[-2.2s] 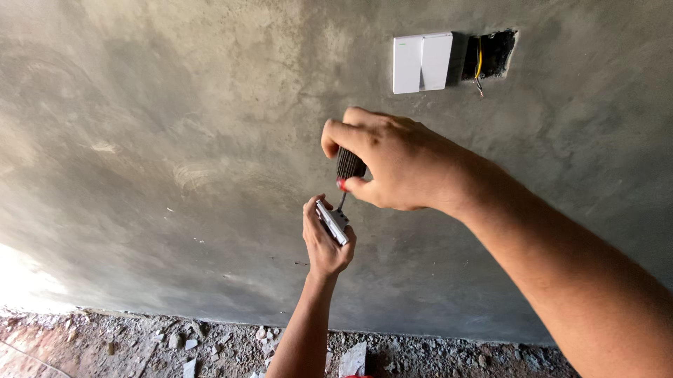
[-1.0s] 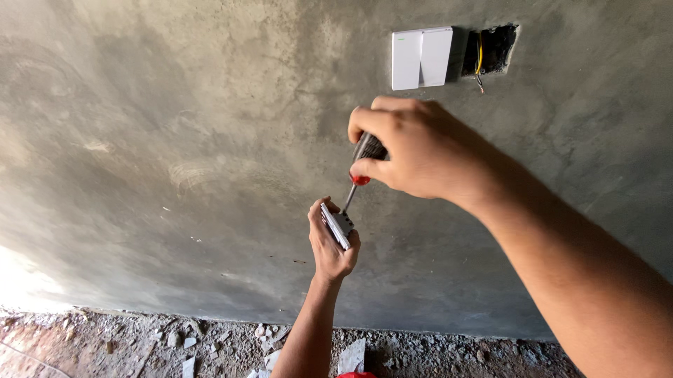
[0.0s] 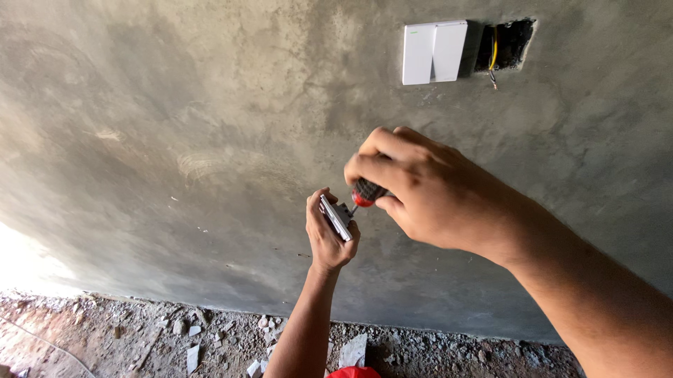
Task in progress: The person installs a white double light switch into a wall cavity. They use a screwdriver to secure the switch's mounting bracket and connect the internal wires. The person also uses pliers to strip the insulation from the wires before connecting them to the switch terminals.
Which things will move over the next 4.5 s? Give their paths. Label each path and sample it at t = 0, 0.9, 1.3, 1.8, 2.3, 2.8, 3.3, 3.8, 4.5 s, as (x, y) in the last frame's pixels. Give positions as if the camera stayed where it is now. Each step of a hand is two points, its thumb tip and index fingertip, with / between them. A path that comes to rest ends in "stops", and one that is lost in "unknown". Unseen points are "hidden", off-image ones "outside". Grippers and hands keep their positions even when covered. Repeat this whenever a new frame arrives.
red and black screwdriver: (365, 195) (379, 175) (380, 170) (380, 168) (389, 166) (379, 165) (394, 144) (399, 148) (551, 79)
white switch module with gray terminals: (336, 217) (342, 213) (340, 211) (343, 211) (345, 208) (344, 206) (348, 208) (356, 211) (369, 199)
left hand: (346, 223)/(324, 188) (351, 221)/(326, 187) (350, 220)/(326, 184) (353, 219)/(329, 183) (356, 216)/(329, 181) (355, 214)/(330, 180) (358, 216)/(333, 182) (367, 219)/(346, 180) (384, 213)/(364, 172)
right hand: (365, 204)/(357, 180) (372, 163)/(399, 149) (384, 151)/(413, 140) (400, 156)/(367, 143) (394, 149)/(423, 132) (366, 160)/(370, 119) (369, 156)/(390, 110) (376, 154)/(390, 113) (511, 72)/(526, 74)

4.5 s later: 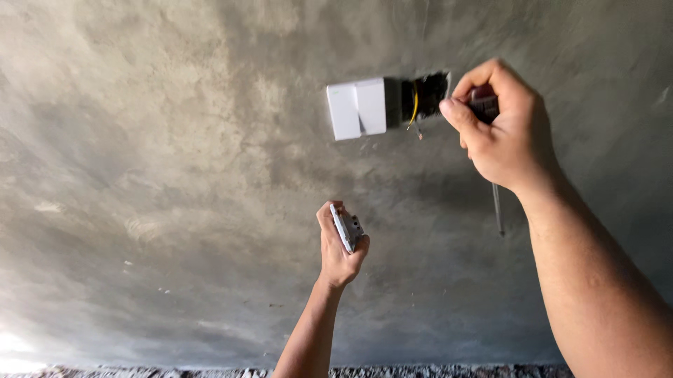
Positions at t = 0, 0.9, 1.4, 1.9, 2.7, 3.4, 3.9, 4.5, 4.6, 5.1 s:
red and black screwdriver: (486, 109) (442, 111) (477, 147) hidden hidden hidden hidden hidden hidden hidden
white switch module with gray terminals: (346, 227) (368, 178) (372, 174) (371, 178) (371, 178) (374, 172) (367, 177) (370, 171) stops
black wire: (414, 122) (414, 122) (431, 117) (419, 122) stops
yellow wire: (415, 105) (438, 85) hidden hidden hidden hidden hidden hidden hidden hidden
left hand: (362, 239)/(338, 201) (400, 187)/(352, 153) (406, 180)/(345, 146) (378, 177)/(351, 145) (389, 173)/(343, 155) (391, 163)/(345, 152) (386, 166)/(339, 158) (392, 159)/(342, 153) (391, 159)/(343, 153) (389, 162)/(348, 150)
right hand: (450, 105)/(464, 106) (428, 114)/(433, 115) (414, 121)/(400, 117) (394, 131)/(397, 121) (392, 141)/(396, 132) stops

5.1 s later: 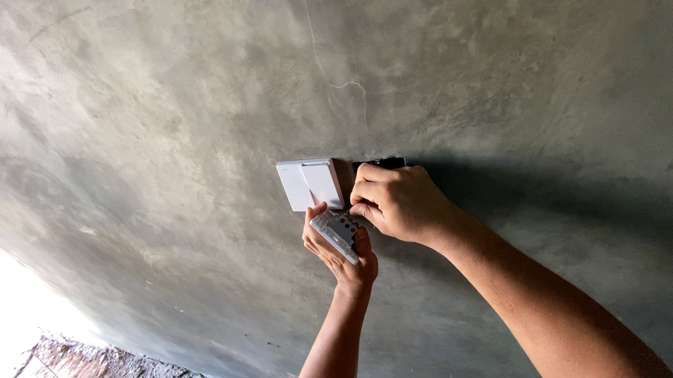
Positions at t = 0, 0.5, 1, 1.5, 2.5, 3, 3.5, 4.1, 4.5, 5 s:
red and black screwdriver: hidden hidden hidden hidden hidden hidden hidden (461, 210) (439, 190) (356, 225)
white switch module with gray terminals: (336, 234) (339, 235) (346, 239) (345, 237) (341, 239) (345, 239) (352, 233) (362, 227) (366, 227) (371, 225)
black wire: (350, 212) (352, 213) (352, 213) (353, 213) (354, 211) (353, 212) (359, 210) (372, 194) stops
left hand: (361, 225)/(312, 209) (362, 231)/(314, 209) (370, 232)/(322, 210) (385, 247)/(322, 216) (383, 252)/(316, 217) (387, 253)/(319, 217) (393, 244)/(324, 209) (402, 235)/(334, 207) (400, 232)/(329, 207) (402, 232)/(337, 205)
right hand: (351, 210)/(360, 203) (354, 210)/(363, 202) (358, 212)/(366, 208) (355, 212)/(367, 205) (356, 213)/(366, 206) (355, 213)/(365, 206) (361, 207)/(370, 203) (454, 138)/(443, 133) (447, 187)/(477, 163) (366, 231)/(369, 234)

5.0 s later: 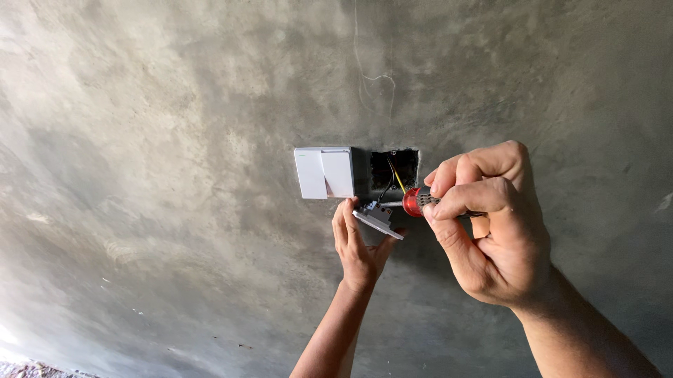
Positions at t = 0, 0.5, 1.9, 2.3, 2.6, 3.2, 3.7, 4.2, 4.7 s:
red and black screwdriver: (420, 202) (411, 202) (401, 204) (399, 221) (390, 218) (402, 201) (383, 220) (388, 212) (417, 203)
right hand: (424, 208)/(438, 207) (419, 210)/(432, 214) (410, 242)/(424, 187) (411, 252)/(415, 218) (394, 268)/(412, 199) (403, 235)/(431, 190) (392, 264)/(401, 205) (389, 239)/(417, 201) (411, 225)/(453, 201)

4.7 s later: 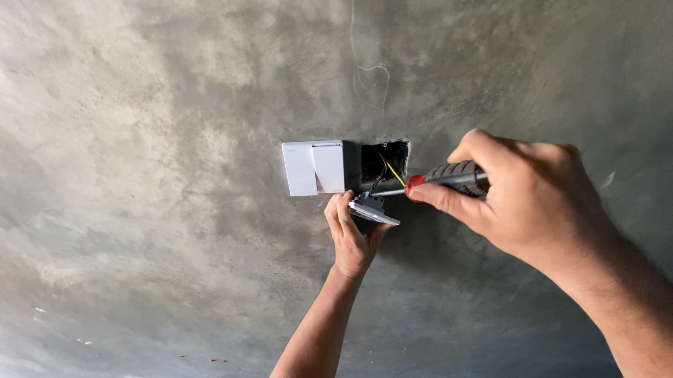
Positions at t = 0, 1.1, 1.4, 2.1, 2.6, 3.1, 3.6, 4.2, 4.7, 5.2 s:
red and black screwdriver: (433, 181) (431, 190) (442, 176) (569, 130) (368, 185) (375, 186) (384, 182) (380, 182) (479, 225) (452, 237)
white switch module with gray terminals: (372, 210) (374, 209) (374, 208) (369, 217) (362, 217) (361, 221) (363, 295) (377, 303) (382, 286) (372, 282)
black wire: (379, 178) (379, 178) (379, 178) (379, 178) (364, 194) (369, 192) (373, 187) (366, 187) (375, 176) (375, 176)
left hand: (394, 222)/(345, 193) (396, 221)/(348, 191) (395, 219)/(349, 191) (389, 223)/(344, 199) (360, 229)/(352, 194) (354, 221)/(349, 203) (371, 301)/(350, 310) (378, 311)/(364, 309) (379, 284)/(371, 260) (359, 289)/(359, 260)
right hand: (430, 200)/(465, 177) (443, 218)/(444, 178) (438, 188)/(461, 163) (568, 62)/(566, 69) (376, 189)/(371, 183) (372, 188)/(378, 178) (376, 182)/(378, 177) (369, 187)/(370, 175) (483, 216)/(498, 201) (447, 252)/(469, 211)

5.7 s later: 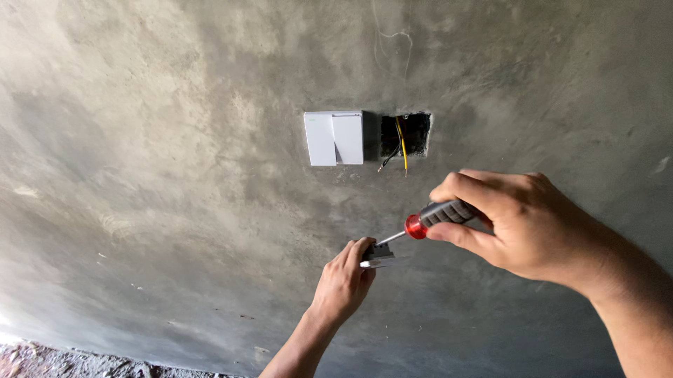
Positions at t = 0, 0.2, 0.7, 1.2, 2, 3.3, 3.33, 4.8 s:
red and black screwdriver: (429, 219) (437, 213) (433, 204) (430, 205) (430, 199) (424, 207) (421, 205) (414, 174)
white switch module with gray terminals: (377, 257) (377, 257) (380, 255) (381, 249) (380, 244) (376, 240) (374, 239) (380, 295)
left hand: (371, 264)/(369, 239) (369, 266)/(367, 239) (372, 268)/(370, 237) (373, 259)/(371, 231) (372, 254)/(371, 228) (366, 250)/(366, 224) (366, 249)/(365, 223) (382, 294)/(375, 293)
right hand: (425, 234)/(438, 205) (430, 233)/(443, 201) (435, 223)/(450, 179) (449, 212)/(483, 192) (439, 212)/(440, 175) (438, 208)/(451, 184) (433, 214)/(443, 182) (400, 214)/(413, 201)

